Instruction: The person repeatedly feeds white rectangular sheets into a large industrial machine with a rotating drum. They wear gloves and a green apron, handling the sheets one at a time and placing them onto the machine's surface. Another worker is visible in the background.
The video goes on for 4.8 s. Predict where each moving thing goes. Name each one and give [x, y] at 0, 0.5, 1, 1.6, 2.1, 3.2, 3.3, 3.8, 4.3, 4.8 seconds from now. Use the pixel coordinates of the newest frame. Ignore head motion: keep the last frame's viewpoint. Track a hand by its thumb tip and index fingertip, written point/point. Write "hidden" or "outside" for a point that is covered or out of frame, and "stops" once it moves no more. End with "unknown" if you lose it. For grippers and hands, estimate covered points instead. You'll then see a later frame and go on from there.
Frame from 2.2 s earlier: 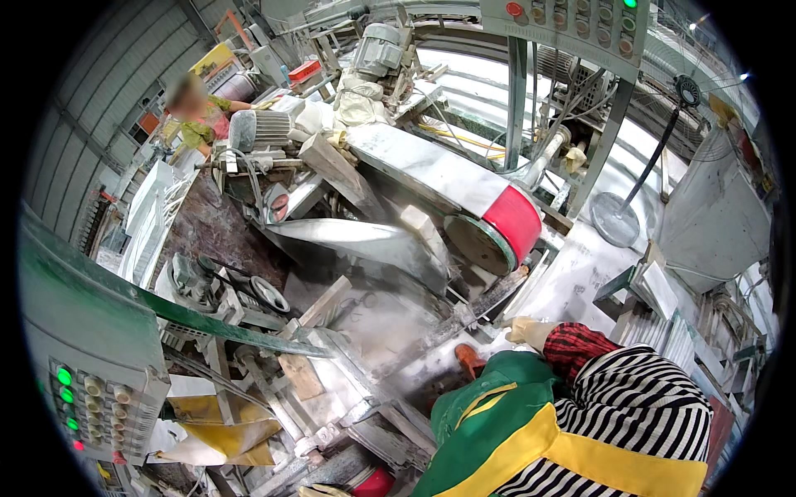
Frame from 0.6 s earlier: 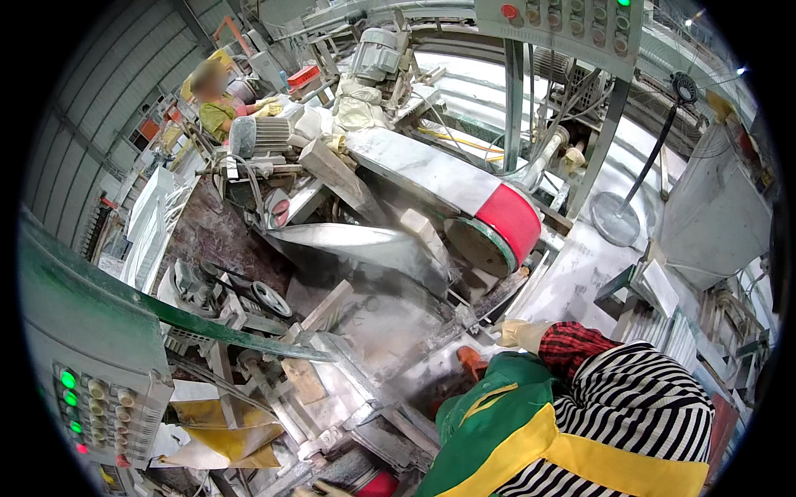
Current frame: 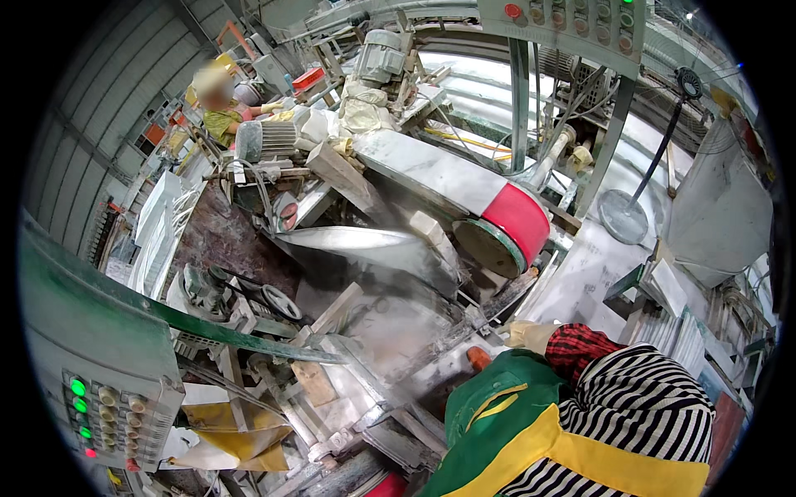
white rectangular tile: hidden hidden [432, 353] [426, 353] [446, 344] [488, 191] stops
left hand: outside [381, 446]/[355, 443] [402, 365]/[413, 355] [394, 369]/[404, 359] [403, 352]/[406, 351] [393, 428]/[387, 425] [385, 433]/[382, 430] [325, 482]/[313, 486] [332, 487]/[323, 493] [331, 493]/outside
right hand: [506, 344]/[497, 333] [439, 371]/[428, 360] [428, 366]/[412, 343] [432, 374]/[421, 347] [448, 366]/[428, 347] [488, 217]/[494, 206] [496, 212]/[507, 198] [494, 265]/[493, 251] [534, 321]/[527, 307] [487, 347]/[480, 337]

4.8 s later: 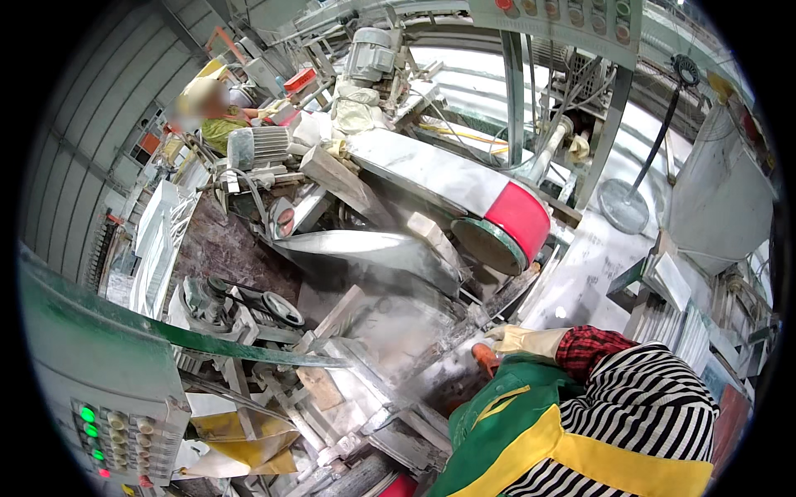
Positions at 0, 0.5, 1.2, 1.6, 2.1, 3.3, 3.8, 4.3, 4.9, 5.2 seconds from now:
white rectangular tile: hidden [405, 382] [464, 321] [446, 315] [467, 326] [492, 198] stops
left hand: [341, 496]/outside [416, 394]/[384, 381] [438, 342]/[443, 340] [433, 344]/[434, 335] [428, 332]/[434, 333] [346, 455]/[349, 456] outside outside outside outside
right hand: [492, 347]/[484, 336] [413, 384]/[402, 374] [452, 294]/[448, 268] [460, 347]/[448, 318] [472, 343]/[454, 326] [490, 213]/[495, 210] [538, 299]/[535, 286] [508, 312]/[502, 302] [532, 323]/[527, 310] [518, 324]/[512, 313]

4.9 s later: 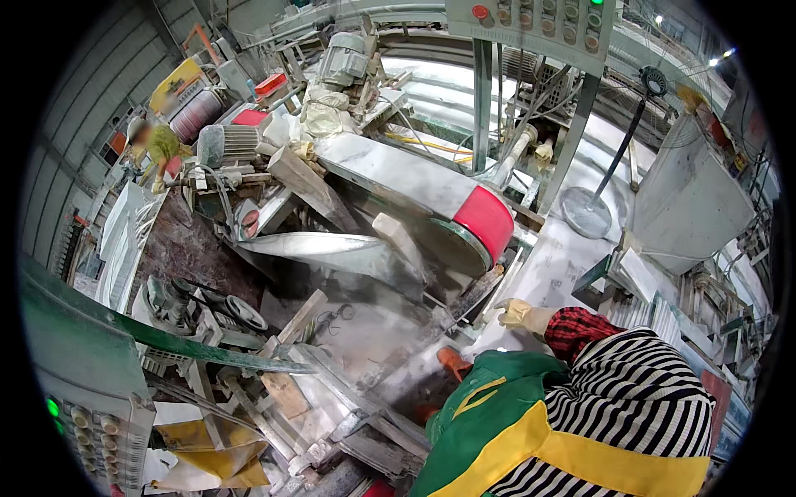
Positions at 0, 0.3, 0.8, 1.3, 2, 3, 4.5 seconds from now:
white rectangular tile: hidden hidden hidden hidden [428, 330] [436, 342] [458, 199]
left hand: outside outside outside [328, 473]/[298, 477] [412, 342]/[411, 324] [389, 322]/[365, 311] [365, 435]/[352, 433]
right hand: [499, 322]/[493, 311] [485, 323]/[478, 313] [484, 337]/[475, 328] [464, 346]/[458, 334] [438, 338]/[417, 315] [451, 349]/[425, 330] [461, 211]/[475, 196]

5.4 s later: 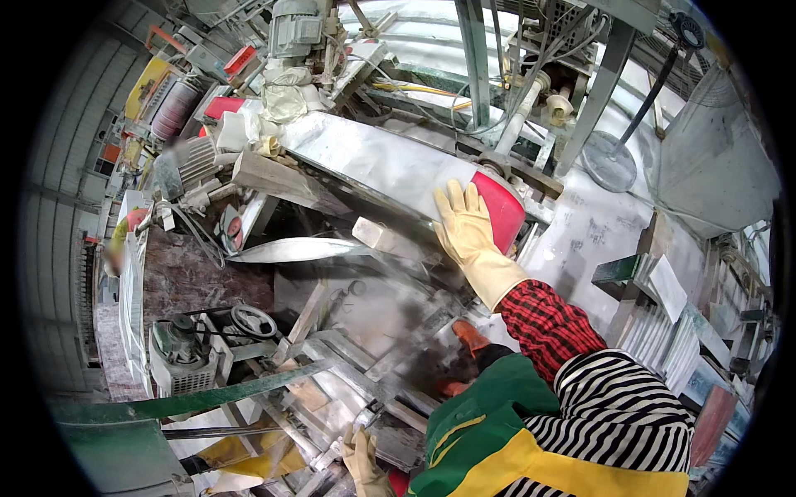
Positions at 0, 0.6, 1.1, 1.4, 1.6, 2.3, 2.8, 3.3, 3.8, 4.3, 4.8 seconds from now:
white rectangular tile: [453, 184] [451, 185] [432, 184] stops
white rectangular tile: hidden hidden hidden hidden hidden [347, 431] [374, 419] [378, 426] [409, 425] [455, 241] [450, 193]
left hand: [359, 433]/[350, 427] outside outside outside outside [383, 394]/[346, 381] [371, 384]/[381, 374] [376, 388]/[383, 380] [364, 361]/[368, 347] [442, 375]/[432, 351] [382, 403]/[376, 391]
right hand: [440, 225]/[441, 191] [460, 209]/[464, 180] [443, 320]/[440, 297] [454, 336]/[451, 322] [432, 358]/[425, 341] [361, 399]/[347, 364] [405, 387]/[389, 335] [401, 375]/[391, 332] [433, 404]/[417, 358] [451, 252]/[462, 215] [447, 210]/[474, 183]

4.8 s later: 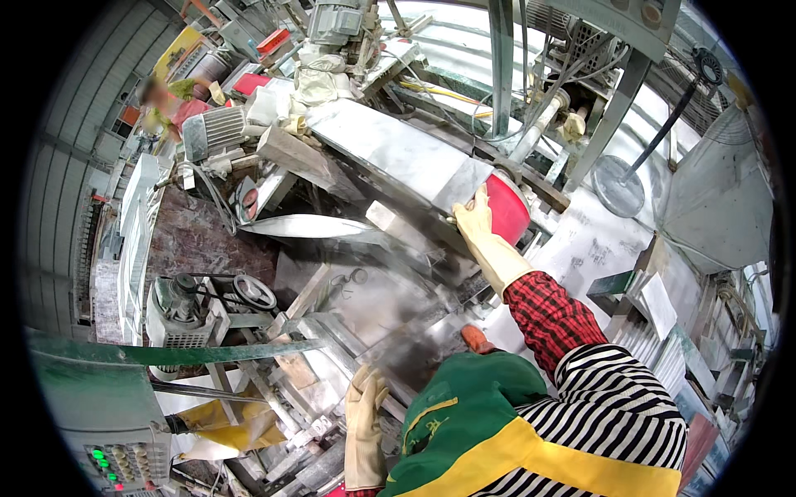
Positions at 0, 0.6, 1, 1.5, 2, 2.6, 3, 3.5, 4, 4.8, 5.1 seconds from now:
white rectangular tile: [463, 186] [452, 188] [454, 189] [426, 192] stops
white rectangular tile: hidden hidden hidden hidden hidden [335, 401] [375, 376] [374, 367] [404, 379] [469, 189] [468, 188]
left hand: [371, 380]/[367, 368] [326, 442]/[323, 434] [314, 480]/[312, 475] [311, 470]/[297, 473] [315, 472]/[297, 475] [367, 401]/[330, 390] [371, 368]/[379, 358] [369, 359]/[380, 350] [372, 339]/[377, 330] [362, 391]/[362, 382] [358, 400]/[359, 392]
right hand: [457, 205]/[485, 184] [460, 197]/[474, 179] [482, 183]/[487, 174] [450, 293]/[447, 275] [439, 311]/[438, 294] [362, 394]/[350, 367] [390, 368]/[380, 339] [410, 374]/[399, 344] [426, 378]/[407, 347] [471, 203]/[484, 187] [471, 200]/[487, 188]

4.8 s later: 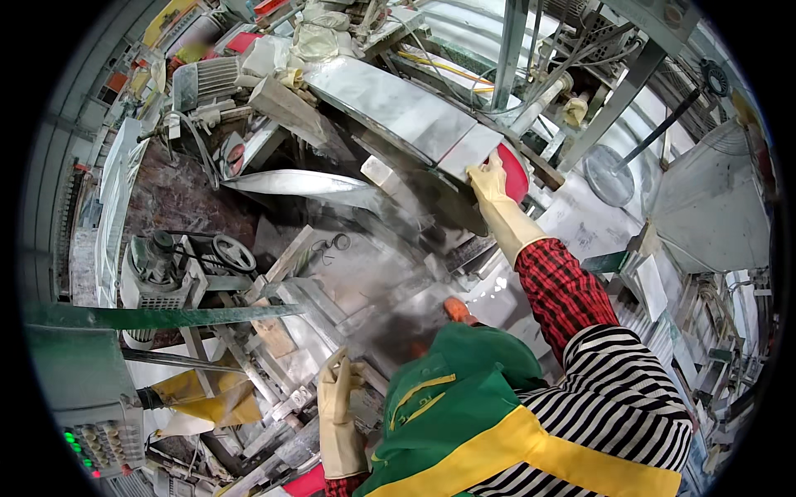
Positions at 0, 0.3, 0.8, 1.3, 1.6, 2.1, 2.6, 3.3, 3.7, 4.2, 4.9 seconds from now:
white rectangular tile: [470, 152] [469, 151] [460, 153] [459, 149] [457, 147] stops
white rectangular tile: hidden hidden hidden hidden hidden hidden hidden [320, 390] [385, 331] [367, 311] [405, 283]
left hand: [349, 359]/[348, 350] [343, 370]/[343, 361] [338, 399]/[338, 391] [338, 402]/[337, 395] [332, 399]/[332, 391] [280, 469]/[262, 471] [290, 457]/[278, 461] [346, 399]/[307, 390] [382, 347]/[371, 317] [367, 326]/[357, 303] [398, 298]/[371, 264]
right hand: [468, 168]/[481, 154] [468, 166]/[484, 156] [450, 182]/[470, 142] [450, 172]/[464, 142] [455, 169]/[464, 142] [483, 174]/[488, 156] [456, 254]/[452, 237] [362, 359]/[350, 340] [396, 332]/[381, 302] [413, 341]/[397, 304] [426, 296]/[415, 261]

